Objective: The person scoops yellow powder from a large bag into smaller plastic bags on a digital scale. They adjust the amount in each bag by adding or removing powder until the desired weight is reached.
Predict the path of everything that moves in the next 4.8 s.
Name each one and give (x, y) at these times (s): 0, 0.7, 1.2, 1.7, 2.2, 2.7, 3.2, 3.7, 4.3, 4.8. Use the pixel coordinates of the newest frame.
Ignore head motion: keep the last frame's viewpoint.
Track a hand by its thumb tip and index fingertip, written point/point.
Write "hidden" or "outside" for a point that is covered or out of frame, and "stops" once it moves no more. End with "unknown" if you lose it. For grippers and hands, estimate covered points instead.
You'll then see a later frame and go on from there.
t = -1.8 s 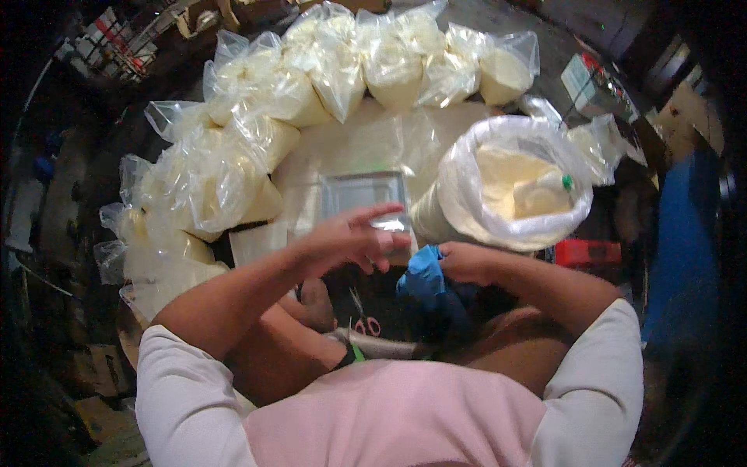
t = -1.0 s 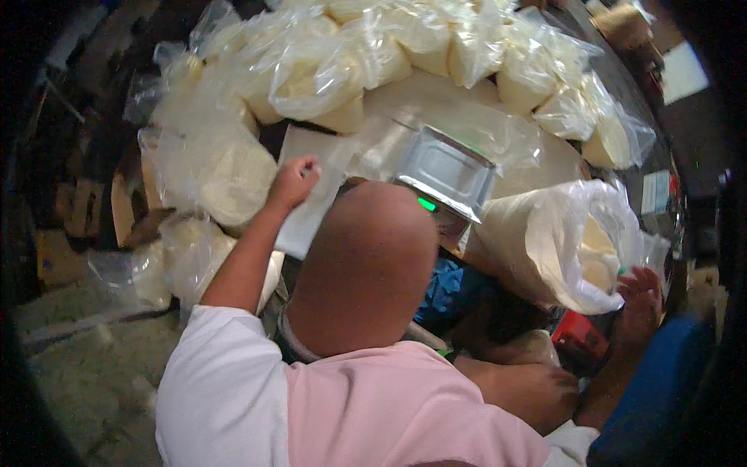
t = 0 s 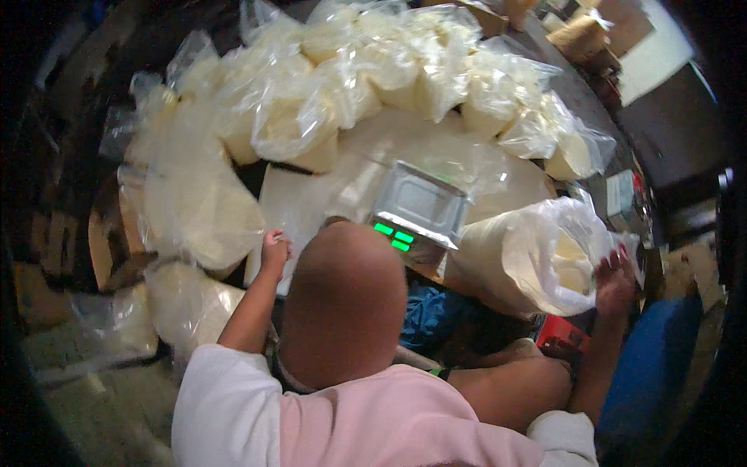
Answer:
small clear plastic bag: (292, 219) (572, 292) (542, 198) (526, 179) (545, 182) (557, 196) (550, 182) (551, 178) (538, 188) (528, 186)
left hand: (279, 235)/(279, 232) (509, 213)/(532, 192) (475, 142)/(498, 135) (427, 124)/(433, 121) (467, 77)/(474, 74) (500, 165)/(501, 143) (483, 87)/(494, 86) (447, 105)/(448, 95) (479, 144)/(474, 106) (407, 124)/(431, 94)
right hand: (621, 252)/(618, 241) (530, 256)/(563, 218) (589, 215)/(596, 214) (591, 204)/(586, 198) (615, 222)/(611, 218) (612, 222)/(609, 211) (578, 219)/(582, 203) (620, 226)/(613, 196) (596, 219)/(592, 207) (578, 208)/(583, 196)

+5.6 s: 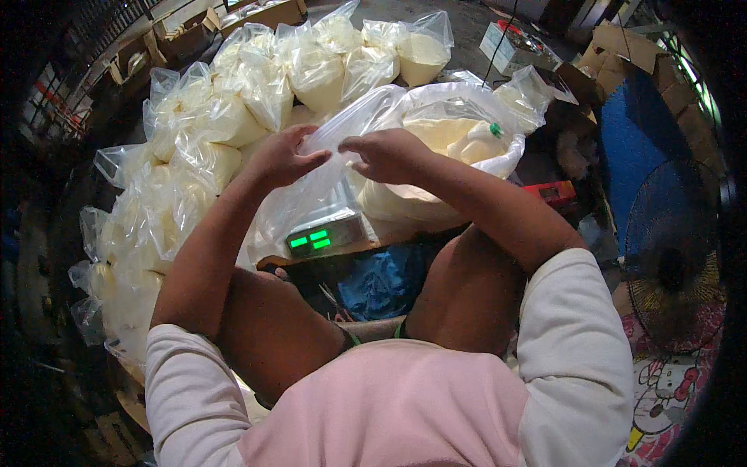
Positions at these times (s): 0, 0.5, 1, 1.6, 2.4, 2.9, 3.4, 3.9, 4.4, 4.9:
small clear plastic bag: (321, 169) (320, 180) (309, 169) (381, 175) (298, 170) (303, 162) (306, 165) (307, 157) (316, 162) (296, 174)
cut jug scoop with green cap: (476, 144) (476, 144) (476, 144) (476, 144) (466, 151) (452, 159) (449, 148) (462, 119) (418, 86) (309, 133)
left hand: (312, 158)/(312, 137) (258, 171)/(274, 149) (263, 175)/(272, 142) (352, 208)/(356, 160) (253, 161)/(243, 139) (260, 166)/(250, 146) (263, 158)/(254, 140) (265, 150)/(254, 136) (280, 144)/(271, 130) (278, 169)/(268, 148)
right hand: (360, 165)/(346, 150) (398, 169)/(392, 167) (412, 129)/(405, 126) (342, 108)/(332, 106) (468, 150)/(464, 146) (455, 158)/(449, 153) (456, 151)/(444, 143) (494, 127)/(486, 119) (461, 79)/(447, 69) (323, 154)/(320, 148)

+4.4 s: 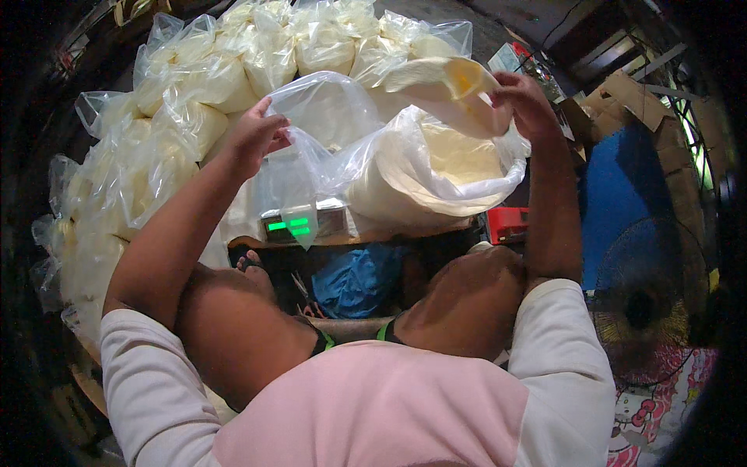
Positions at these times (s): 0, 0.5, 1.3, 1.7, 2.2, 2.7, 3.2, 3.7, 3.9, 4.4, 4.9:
small clear plastic bag: (320, 146) (293, 154) (310, 162) (308, 163) (309, 161) (310, 160) (310, 158) (317, 158) (301, 168) (312, 176) (312, 172)
cut jug scoop with green cap: (449, 93) (330, 114) (505, 109) (471, 163) (442, 164) (462, 147) (475, 134) (417, 95) (341, 130) (357, 106) (496, 142)
left hand: (287, 119)/(276, 101) (277, 146)/(267, 120) (265, 176)/(265, 143) (263, 177)/(261, 144) (260, 173)/(262, 145) (258, 171)/(262, 142) (260, 163)/(261, 135) (275, 157)/(271, 131) (273, 156)/(268, 131) (271, 168)/(267, 139) (273, 177)/(267, 152)
right hand: (493, 98)/(479, 83) (331, 139)/(328, 131) (522, 110)/(515, 101) (473, 166)/(469, 157) (439, 168)/(427, 158) (476, 157)/(465, 144) (506, 147)/(496, 137) (464, 96)/(450, 79) (373, 121)/(358, 106) (368, 137)/(354, 127) (508, 137)/(505, 128)

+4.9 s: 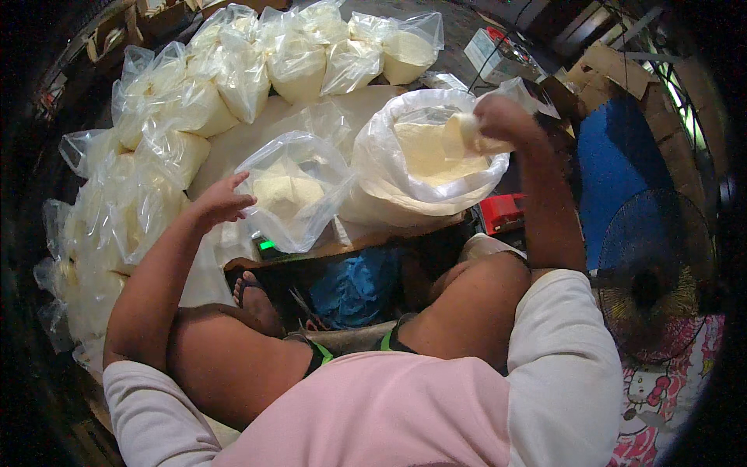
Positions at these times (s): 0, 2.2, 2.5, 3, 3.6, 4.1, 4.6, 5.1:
cut jug scoop with green cap: (473, 134) (422, 105) (305, 160) (324, 139) (465, 133) (433, 172) (428, 159) (455, 130)
left hand: (253, 201)/(246, 176) (246, 198)/(245, 165) (244, 194)/(242, 162) (245, 197)/(242, 164) (227, 211)/(223, 185) (240, 210)/(234, 212) (275, 218)/(255, 251) (279, 231)/(277, 247)
right hand: (486, 127)/(483, 118) (463, 103)/(446, 89) (329, 153)/(320, 142) (330, 161)/(325, 154) (462, 134)/(463, 128) (439, 169)/(431, 164) (439, 164)/(425, 154) (488, 139)/(479, 128)

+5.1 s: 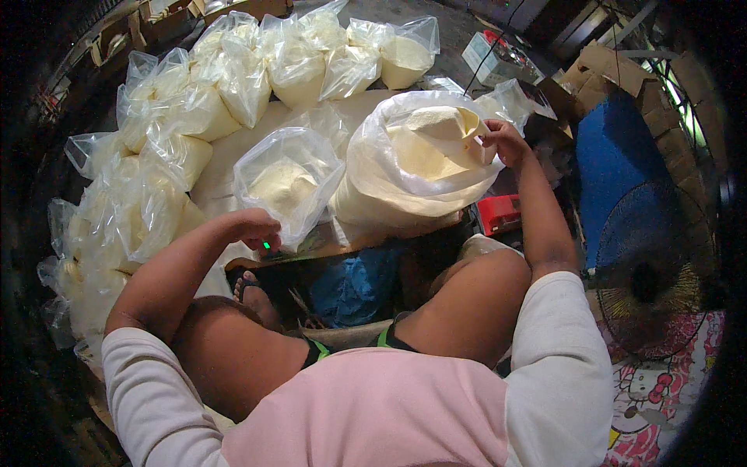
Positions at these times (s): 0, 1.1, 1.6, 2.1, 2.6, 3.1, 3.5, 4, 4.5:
cut jug scoop with green cap: (449, 131) (331, 126) (469, 122) (457, 134) (472, 137) (485, 139) (486, 136) (485, 135) (489, 117)
left hand: (277, 230)/(276, 246) (274, 224)/(276, 240) (291, 240)/(272, 265) (401, 254)/(383, 248) (446, 206)/(424, 204) (419, 182)/(407, 196) (441, 195)/(410, 211) (427, 238)/(417, 236) (419, 159)/(423, 170)
right hand: (482, 139)/(473, 128) (353, 138)/(341, 128) (497, 135)/(494, 115) (484, 146)/(484, 123) (500, 152)/(498, 128) (505, 154)/(503, 132) (510, 151)/(509, 129) (509, 151)/(508, 128) (508, 138)/(507, 119)

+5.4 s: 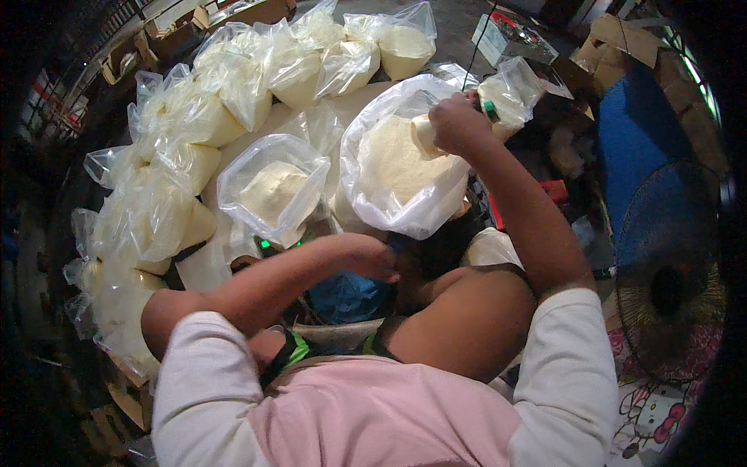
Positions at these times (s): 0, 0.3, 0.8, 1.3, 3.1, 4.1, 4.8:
cut jug scoop with green cap: (441, 131) (423, 161) (418, 162) (418, 162) (418, 162) (409, 174) (439, 149)
left hand: (396, 274)/(385, 265) (277, 248)/(277, 230) (178, 191)/(175, 167) (206, 307)/(194, 274) unknown
right hand: (450, 132)/(443, 125) (420, 171)/(417, 167) (435, 143)/(411, 117) (352, 240)/(333, 216) (447, 166)/(441, 151) (409, 174)/(404, 166) (464, 154)/(460, 146)

